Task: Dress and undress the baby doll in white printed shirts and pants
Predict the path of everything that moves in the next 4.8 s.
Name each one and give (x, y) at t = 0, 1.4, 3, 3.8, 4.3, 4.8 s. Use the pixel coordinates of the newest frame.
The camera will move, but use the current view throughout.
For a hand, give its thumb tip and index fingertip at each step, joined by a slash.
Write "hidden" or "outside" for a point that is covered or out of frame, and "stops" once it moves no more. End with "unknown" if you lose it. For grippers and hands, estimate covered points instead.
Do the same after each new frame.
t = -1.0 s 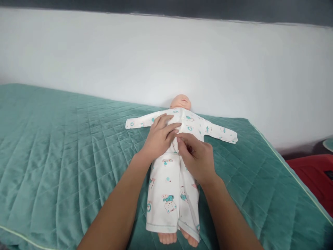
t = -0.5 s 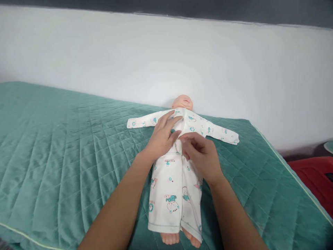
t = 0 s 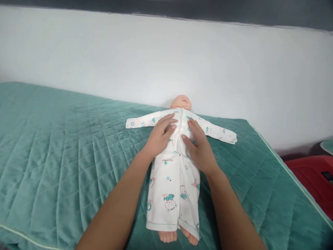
left hand: (175, 126)/(179, 122) (131, 131)/(126, 122) (88, 225)/(94, 195) outside unknown
right hand: (183, 137)/(186, 121) (214, 138)/(218, 128) outside/(297, 241) unknown

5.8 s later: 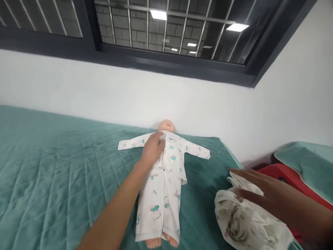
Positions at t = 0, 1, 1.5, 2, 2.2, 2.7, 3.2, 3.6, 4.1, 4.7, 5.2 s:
bundle of white baby clothes: (232, 196) (241, 201) stops
left hand: (162, 140)/(164, 134) (165, 134)/(168, 131) (165, 135)/(169, 132) (166, 138)/(168, 140) (166, 138)/(168, 140) (168, 141)/(169, 143) (164, 149)/(167, 150) stops

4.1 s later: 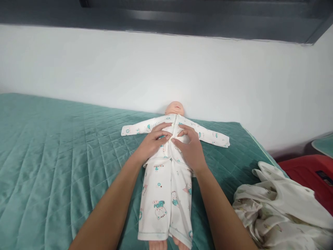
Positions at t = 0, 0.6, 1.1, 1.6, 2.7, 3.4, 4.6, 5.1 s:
white printed baby shirt: (172, 136) (172, 136) (173, 135) (174, 135) (196, 139) (198, 140) (198, 145) (194, 132)
baby doll: (171, 147) (171, 147) (171, 147) (171, 147) (171, 147) (171, 147) (171, 147) (170, 138)
left hand: (171, 136)/(175, 138) (170, 137)/(173, 139) (171, 137)/(174, 139) (173, 138)/(175, 139) (141, 123)/(138, 125) (140, 130)/(141, 124) (147, 125)/(147, 122) (146, 123)/(146, 122)
right hand: (175, 139)/(179, 138) (176, 139)/(179, 137) (175, 139)/(178, 137) (177, 137)/(178, 137) (203, 134)/(206, 136) (207, 139)/(213, 135) (193, 127)/(190, 120) (153, 126)/(152, 127)

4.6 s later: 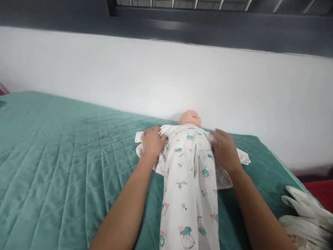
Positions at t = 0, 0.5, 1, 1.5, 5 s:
white printed baby shirt: (219, 161) (215, 146) (212, 144) (212, 144) (234, 154)
baby doll: (189, 149) (187, 150) (187, 150) (187, 150) (199, 150)
left hand: (162, 134)/(162, 130) (161, 131)/(161, 131) (162, 130)/(161, 133) (162, 134)/(161, 133) (186, 134)/(188, 129)
right hand: (212, 141)/(208, 132) (168, 135)/(167, 136) (168, 132)/(165, 131) (167, 136)/(166, 136) unknown

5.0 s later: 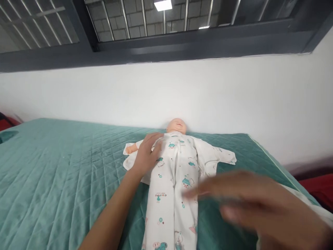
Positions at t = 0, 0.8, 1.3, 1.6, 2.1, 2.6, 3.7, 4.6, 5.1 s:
white printed baby shirt: (207, 156) (203, 161) (201, 163) (202, 162) (198, 160) (199, 160) (198, 159) (190, 160) (190, 160)
white printed baby pants: (172, 191) (172, 191) (172, 191) (172, 191) (172, 191) (172, 191) (172, 191) (172, 191) (160, 208)
baby doll: (175, 155) (173, 152) (171, 150) (168, 147) (160, 144) (161, 145) (157, 145) (165, 158) (165, 158)
left hand: (161, 142)/(165, 136) (193, 148)/(195, 144) (196, 151)/(199, 147) (192, 146)/(195, 142) (183, 138)/(187, 136) (185, 145)/(189, 143) (183, 142)/(186, 140) (154, 140)/(155, 136) (162, 146)/(156, 143)

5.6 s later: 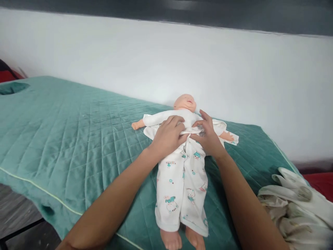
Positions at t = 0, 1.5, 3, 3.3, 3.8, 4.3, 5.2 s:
white printed baby pants: (182, 181) (180, 192) (188, 171) (187, 171) (187, 171) (186, 180) (191, 191)
left hand: (188, 133)/(185, 133) (175, 153)/(169, 156) (172, 141)/(175, 136) (174, 140)/(176, 136) (170, 148)/(173, 143) (178, 168)/(174, 156) (183, 197)/(176, 172)
right hand: (189, 134)/(193, 127) (192, 151)/(199, 155) (204, 152)/(204, 150) (204, 148)/(213, 160) (203, 146)/(209, 158) (202, 167)/(207, 173) (205, 186)/(209, 191)

